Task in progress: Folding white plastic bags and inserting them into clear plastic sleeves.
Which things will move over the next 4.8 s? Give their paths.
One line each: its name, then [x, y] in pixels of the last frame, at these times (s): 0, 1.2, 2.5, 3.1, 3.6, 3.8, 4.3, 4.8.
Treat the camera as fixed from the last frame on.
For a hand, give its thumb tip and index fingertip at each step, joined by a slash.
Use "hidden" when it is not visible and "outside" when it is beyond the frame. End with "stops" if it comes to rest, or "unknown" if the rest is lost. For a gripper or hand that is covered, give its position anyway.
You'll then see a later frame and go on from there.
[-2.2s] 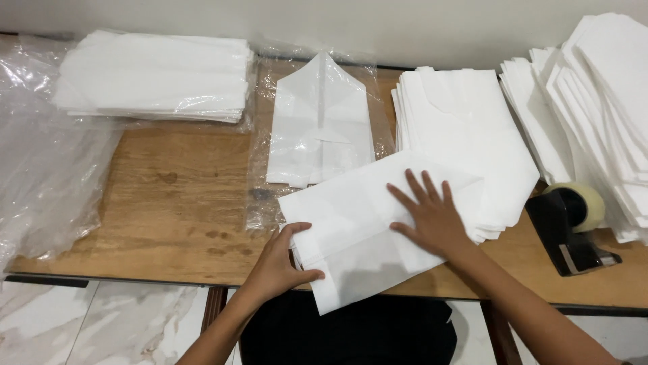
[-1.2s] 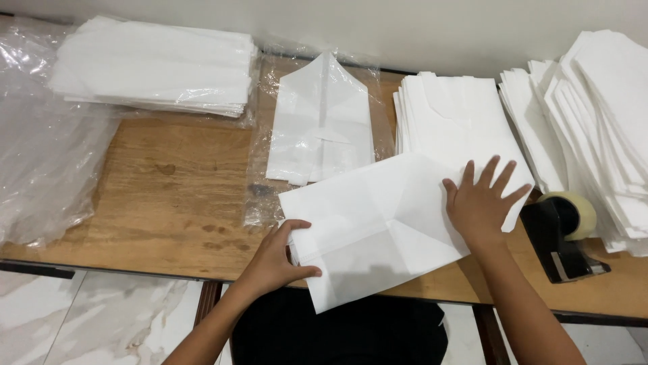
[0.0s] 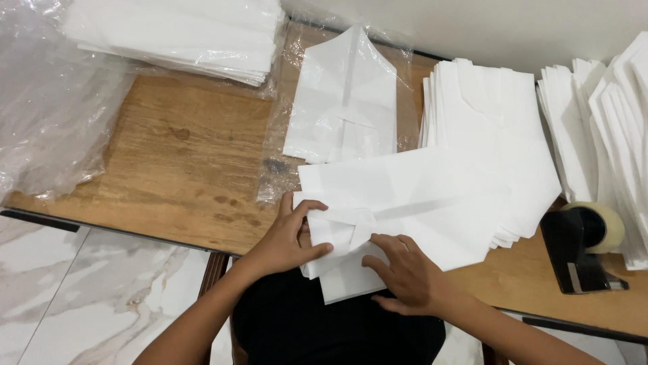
right hand: [375, 297]/[368, 260] [358, 255]/[358, 227] [314, 245]/[309, 197] [459, 164]/[478, 140] [418, 185]/[417, 157] [464, 152]/[486, 135] [346, 186]/[342, 158] [342, 184]/[334, 157]

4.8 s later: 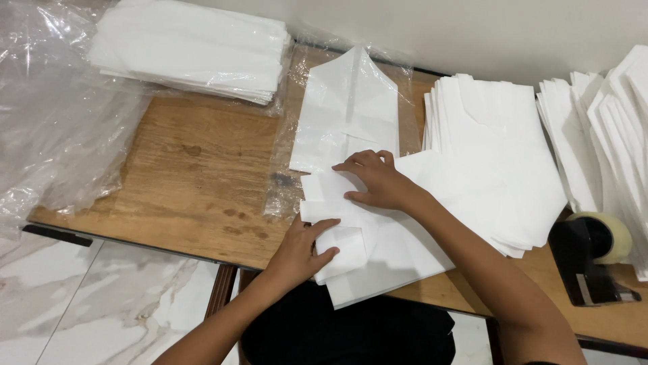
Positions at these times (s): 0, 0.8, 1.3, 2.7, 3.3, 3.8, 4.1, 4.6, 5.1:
left hand: [333, 251]/[336, 221] [330, 246]/[316, 247] [309, 227]/[300, 231] [340, 256]/[321, 201] [339, 258]/[319, 202] [342, 255]/[322, 199] [341, 256]/[320, 199] [339, 256]/[323, 196] [332, 243]/[307, 194]
right hand: [347, 196]/[338, 170] [339, 257]/[354, 254] [342, 249]/[336, 217] [358, 235]/[362, 196] [441, 187]/[489, 170] [378, 245]/[375, 208] [445, 198]/[454, 169] [358, 206]/[346, 167] [369, 192]/[363, 183]

